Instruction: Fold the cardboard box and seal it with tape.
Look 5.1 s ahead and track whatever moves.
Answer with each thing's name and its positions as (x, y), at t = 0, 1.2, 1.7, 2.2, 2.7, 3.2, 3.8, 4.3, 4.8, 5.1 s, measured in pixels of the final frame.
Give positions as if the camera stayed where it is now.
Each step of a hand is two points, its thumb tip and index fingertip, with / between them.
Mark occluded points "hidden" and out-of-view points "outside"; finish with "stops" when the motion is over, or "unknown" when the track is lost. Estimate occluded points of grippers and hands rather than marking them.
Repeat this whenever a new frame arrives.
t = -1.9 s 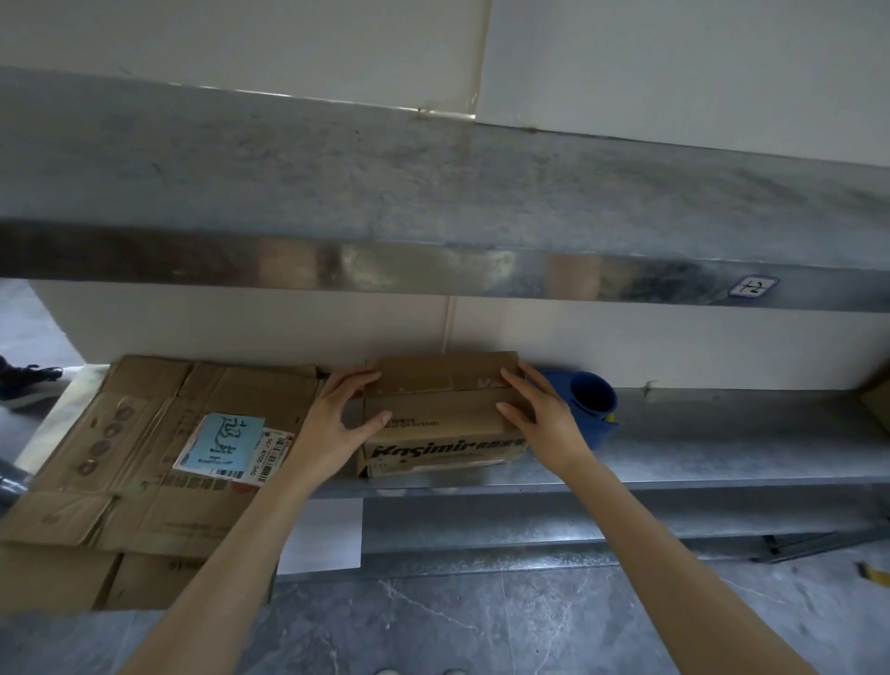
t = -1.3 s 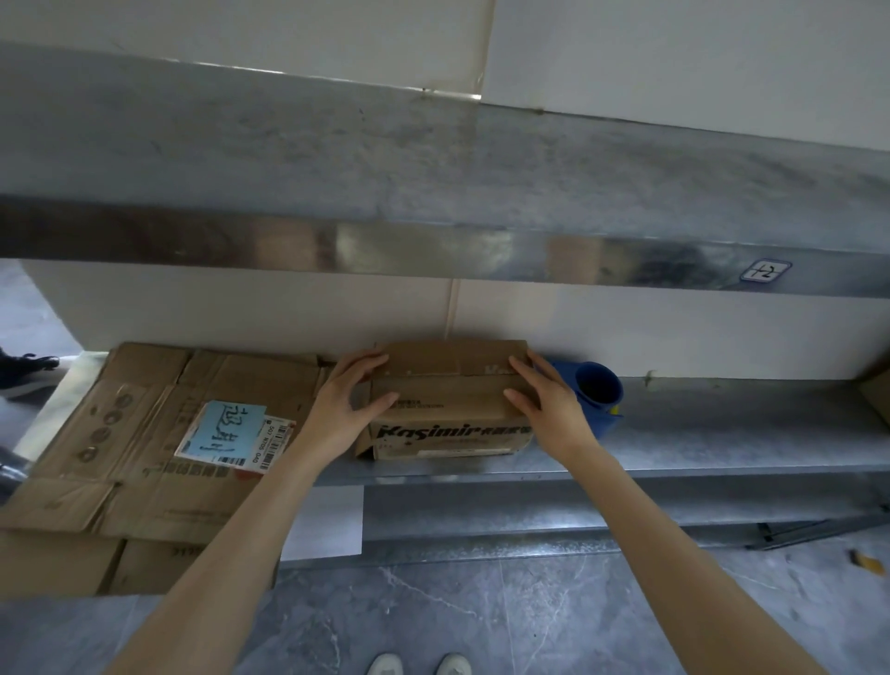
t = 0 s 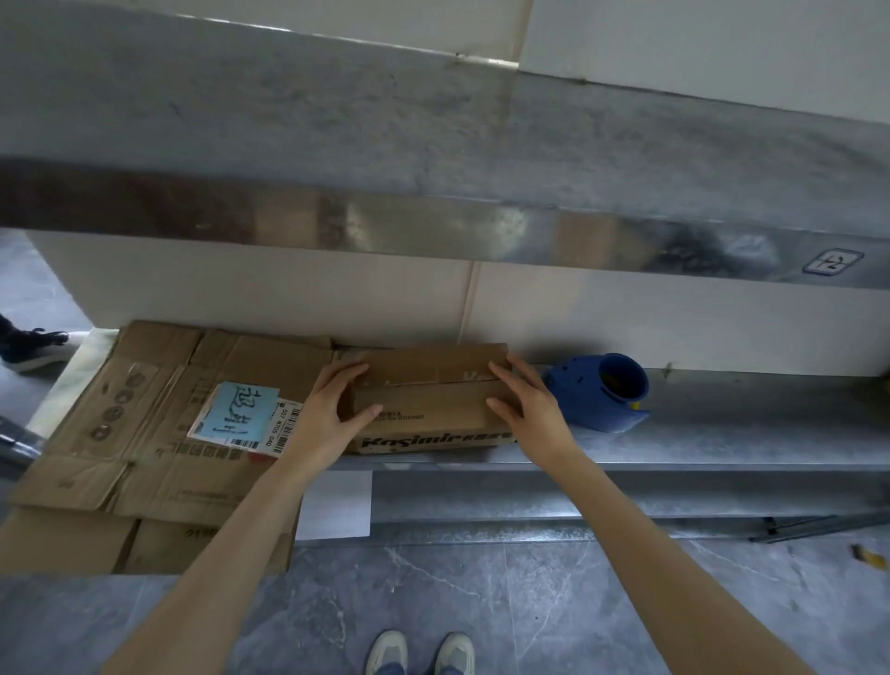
small brown cardboard box: (430, 398) (443, 395) (478, 393) stops
blue tape dispenser: (598, 392) (598, 392) (618, 390) (624, 389) (623, 391) (637, 391) (627, 391) (626, 391) (624, 398) (619, 369)
left hand: (381, 407)/(370, 365) (415, 409)/(405, 370) (408, 411)/(405, 371) (415, 410)/(407, 371) (413, 410)/(407, 371) (413, 409)/(406, 371) (415, 410)/(406, 371) (410, 407)/(405, 370) (403, 407)/(403, 370) (407, 410)/(409, 374)
right hand: (492, 400)/(492, 363) (471, 400)/(472, 368) (600, 405)/(616, 371) (602, 414)/(610, 370) (607, 418)/(608, 360) (620, 419)/(623, 364) (615, 422)/(616, 360) (616, 420)/(615, 361) (607, 408)/(609, 356) (590, 383)/(587, 326)

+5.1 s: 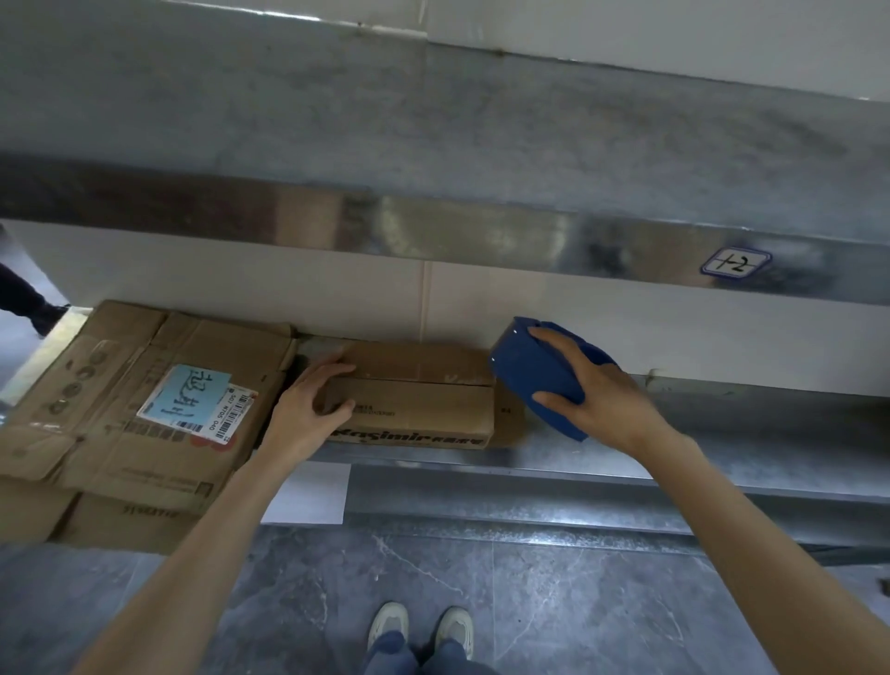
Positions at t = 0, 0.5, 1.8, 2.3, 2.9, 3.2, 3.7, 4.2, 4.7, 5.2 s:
small brown cardboard box: (410, 394) (383, 409) (375, 390) (375, 390) (375, 390) (375, 390) (375, 390) (375, 390) (375, 390) (416, 392)
blue tape dispenser: (549, 374) (440, 360) (416, 365) (393, 360) (389, 349) (394, 345) (395, 343) (432, 359) (481, 372) (496, 380)
left hand: (352, 403)/(355, 367) (385, 406)/(377, 374) (366, 364)/(393, 347) (372, 353)/(397, 337) (390, 370)/(383, 346) (384, 362)/(383, 357) (377, 355)/(381, 356) (357, 349)/(352, 347) (338, 337)/(312, 317) (379, 402)/(342, 315)
right hand: (536, 387)/(535, 325) (434, 386)/(410, 336) (422, 407)/(393, 349) (403, 401)/(386, 338) (400, 379)/(387, 312) (402, 372)/(391, 307) (403, 369)/(393, 303) (442, 394)/(411, 331) (483, 403)/(454, 342) (500, 421)/(468, 362)

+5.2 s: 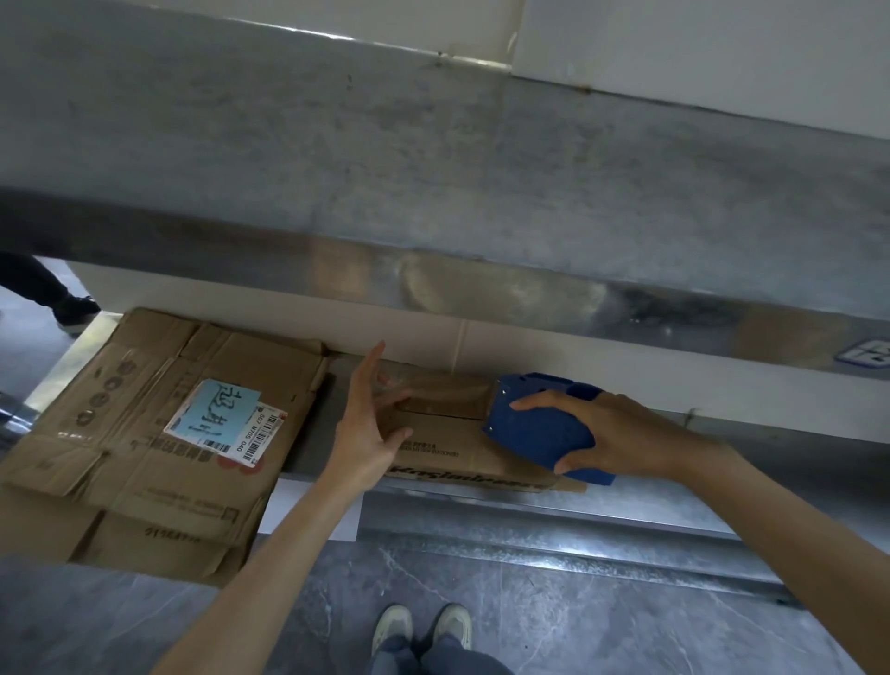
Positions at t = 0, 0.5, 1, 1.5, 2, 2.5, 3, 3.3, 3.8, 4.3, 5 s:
small brown cardboard box: (464, 436) (456, 434) (448, 432) (447, 433) (446, 434) (445, 435) (443, 432) (448, 436) (454, 439) (490, 438) (511, 437)
blue tape dispenser: (548, 426) (538, 429) (527, 430) (525, 429) (523, 428) (523, 431) (522, 432) (522, 431) (533, 431) (600, 437) (676, 452)
left hand: (414, 433)/(383, 343) (411, 434)/(381, 355) (407, 418)/(384, 378) (373, 418)/(357, 402) (382, 423)/(366, 410) (386, 419)/(368, 408) (384, 414)/(373, 398) (465, 491)/(440, 385) (477, 477)/(442, 386) (477, 479)/(447, 382) (481, 477)/(457, 386)
right hand: (543, 464)/(515, 402) (517, 453)/(493, 396) (501, 440)/(477, 388) (501, 440)/(475, 388) (500, 437)/(474, 388) (500, 439)/(476, 393) (498, 437)/(474, 390) (497, 436)/(474, 385) (511, 445)/(480, 392) (577, 448)/(546, 400) (657, 462)/(623, 414)

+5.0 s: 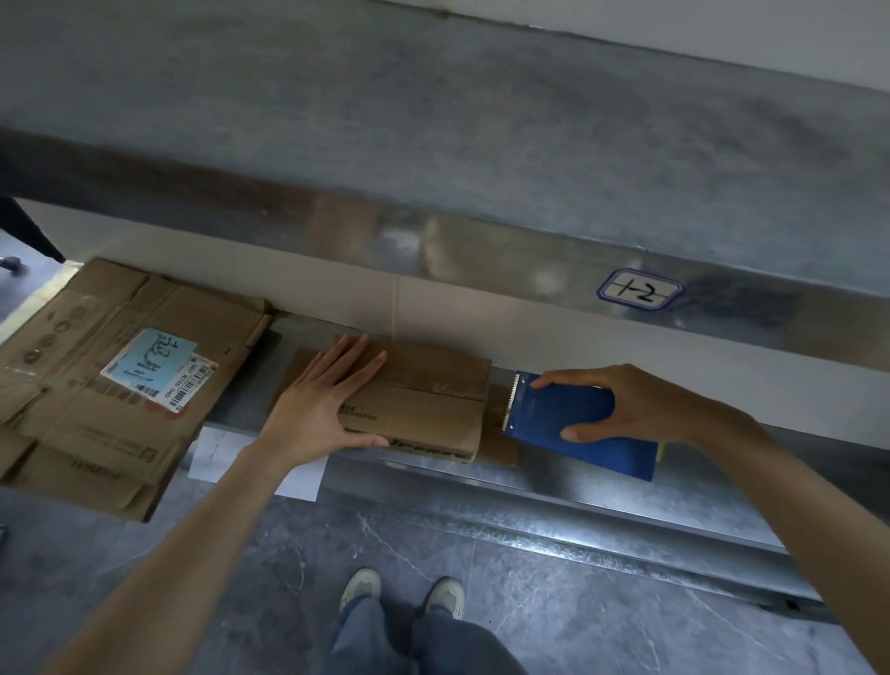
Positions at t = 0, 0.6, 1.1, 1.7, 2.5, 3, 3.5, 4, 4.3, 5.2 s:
small brown cardboard box: (412, 398) (409, 395) (402, 393) (393, 394) (370, 393) (371, 392) (364, 388) (366, 386) (365, 389) (360, 382)
blue tape dispenser: (577, 425) (569, 427) (542, 419) (545, 410) (555, 416) (565, 422) stops
left hand: (389, 438)/(381, 348) (389, 438)/(380, 349) (389, 439)/(382, 351) (386, 438)/(382, 351) (364, 436)/(361, 349) (360, 434)/(357, 355) (356, 434)/(352, 354) (356, 434)/(352, 349) (354, 432)/(366, 368) (356, 434)/(342, 342)
right hand: (563, 435)/(536, 384) (540, 431)/(518, 388) (504, 424)/(486, 384) (520, 411)/(530, 355) (531, 408)/(568, 357) (453, 384)/(484, 350) (425, 373)/(460, 337) (404, 389)/(423, 348) (390, 413)/(387, 370) (422, 378)/(429, 347)

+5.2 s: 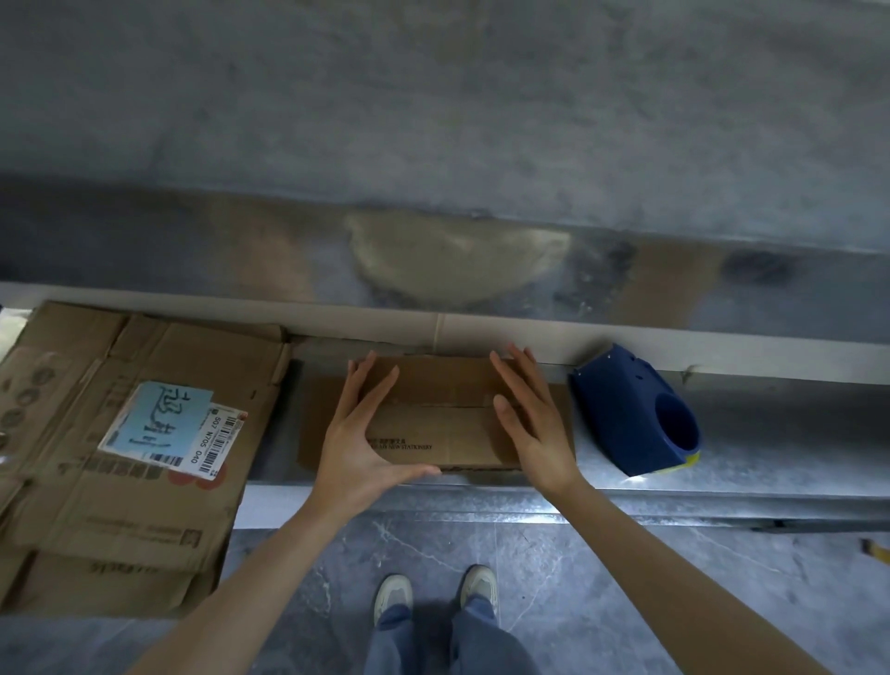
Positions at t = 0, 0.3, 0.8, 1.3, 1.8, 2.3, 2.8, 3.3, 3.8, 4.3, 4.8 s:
small brown cardboard box: (438, 412) (434, 416) (426, 424) (493, 470) (638, 514) (637, 489) (620, 484) (665, 513) (736, 563) stops
blue tape dispenser: (636, 412) (636, 412) (636, 412) (636, 412) (632, 421) (630, 406) (628, 407) (630, 385) (614, 418) (609, 449) (631, 442)
left hand: (441, 469)/(400, 367) (437, 466)/(407, 372) (426, 448)/(418, 354) (429, 447)/(410, 370) (503, 445)/(441, 403) (545, 465)/(476, 417) (532, 473)/(475, 421) (538, 468)/(477, 415) (529, 409)/(537, 381) (511, 443)/(543, 419) (517, 446)/(523, 432)
right hand: (498, 394)/(493, 357) (494, 397)/(485, 367) (488, 405)/(485, 378) (483, 416)/(486, 377) (617, 391)/(603, 366) (627, 435)/(632, 361) (620, 438)/(623, 356) (639, 416)/(606, 371) (648, 468)/(627, 433) (660, 514)/(624, 480) (680, 485)/(650, 464)

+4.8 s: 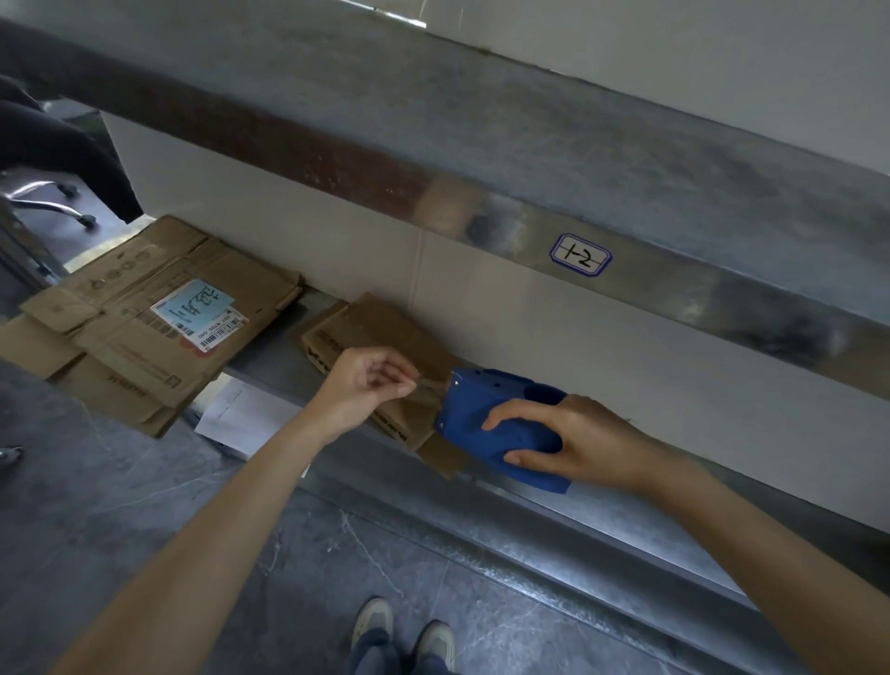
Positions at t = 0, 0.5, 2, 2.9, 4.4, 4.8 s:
small brown cardboard box: (382, 351) (382, 351) (383, 355) (365, 351) (362, 340) (366, 342)
blue tape dispenser: (503, 425) (531, 451) (525, 439) (529, 437) (519, 416) (551, 404)
left hand: (410, 393)/(415, 380) (400, 430)/(408, 404) (401, 432)/(402, 410) (418, 440)/(405, 407) (405, 457)/(431, 388) (406, 455)/(430, 389)
right hand: (510, 452)/(490, 424) (535, 478)/(511, 452) (521, 459)/(499, 435) (520, 457)/(496, 430) (521, 434)/(496, 419) (546, 418)/(525, 403)

